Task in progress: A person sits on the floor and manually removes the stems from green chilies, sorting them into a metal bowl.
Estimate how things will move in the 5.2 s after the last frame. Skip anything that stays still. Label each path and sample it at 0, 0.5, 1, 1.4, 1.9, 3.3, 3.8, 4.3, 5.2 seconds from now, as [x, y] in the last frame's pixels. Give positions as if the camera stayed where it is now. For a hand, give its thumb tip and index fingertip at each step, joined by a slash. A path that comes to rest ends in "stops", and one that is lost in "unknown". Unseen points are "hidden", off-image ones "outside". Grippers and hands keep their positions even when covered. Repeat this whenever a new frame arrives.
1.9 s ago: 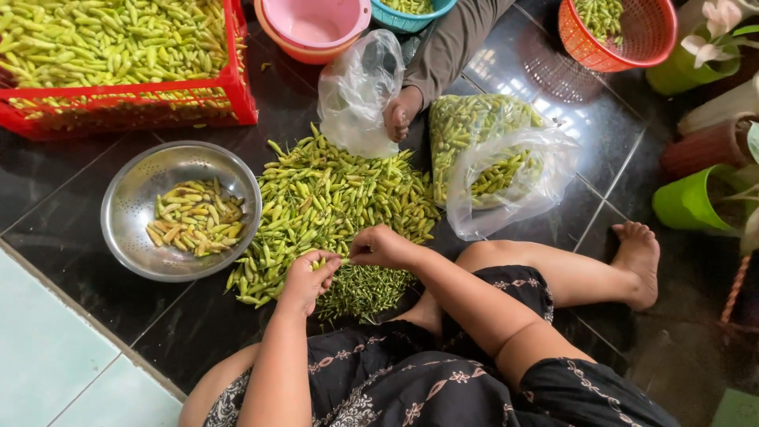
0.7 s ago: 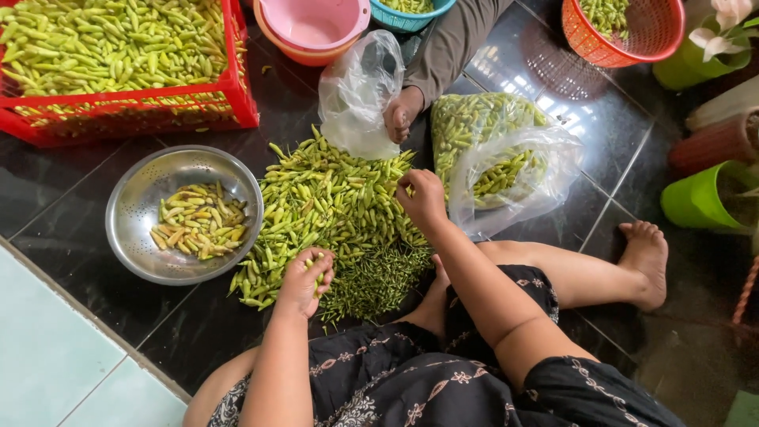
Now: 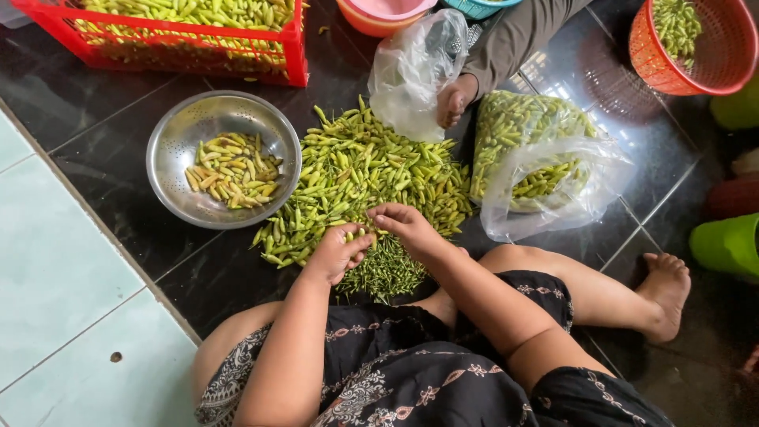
handful of green chilies: [353, 236] [358, 242] [283, 230] [313, 234] [353, 241] [343, 251] [351, 241] [349, 230] [339, 242]
single yellow-green chili: hidden [371, 246] [188, 175] stops
left hand: [373, 235]/[370, 233] [373, 242]/[371, 244] [263, 200]/[261, 189] [320, 210]/[322, 200] [379, 250]/[371, 242] [360, 235]/[360, 231] [374, 245]/[369, 237] [370, 235]/[367, 227] [351, 228]/[351, 217]
right hand: [373, 220]/[370, 221] [374, 227]/[379, 229] [391, 231]/[391, 232] [399, 186]/[401, 182] [375, 237]/[381, 235] [412, 189]/[419, 187] [377, 250]/[380, 245] [378, 231]/[381, 233] [403, 179]/[398, 174]

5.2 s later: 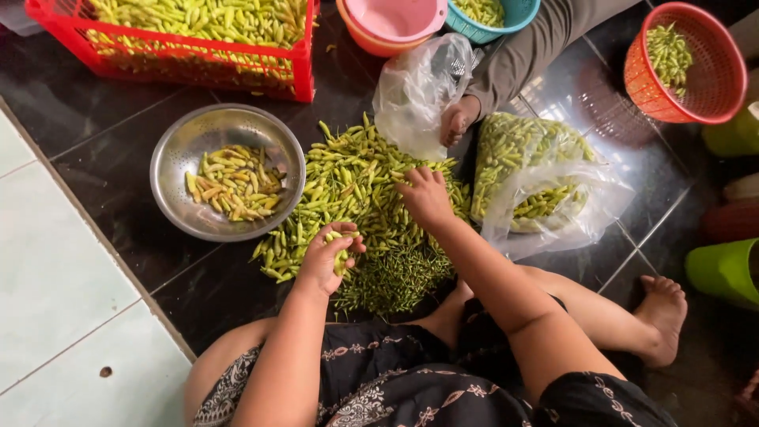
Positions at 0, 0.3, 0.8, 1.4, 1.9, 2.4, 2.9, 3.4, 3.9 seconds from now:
handful of green chilies: [339, 251] [336, 249] [347, 253] [350, 248] [353, 247] [323, 242] [332, 245] [353, 252] [345, 248]
left hand: [351, 238]/[351, 227] [351, 233]/[349, 228] [369, 246]/[366, 242] [371, 255]/[364, 248] [373, 254]/[366, 250] [328, 222]/[333, 210] [341, 229]/[341, 218] [375, 262]/[372, 253] [367, 251]/[365, 241]
right hand: [403, 192]/[398, 187] [399, 194]/[405, 193] [380, 249]/[382, 242] [376, 242]/[379, 247] [387, 236]/[393, 241] [385, 213]/[388, 209] [381, 202]/[386, 200] [378, 262]/[382, 262] [388, 253]/[390, 248]

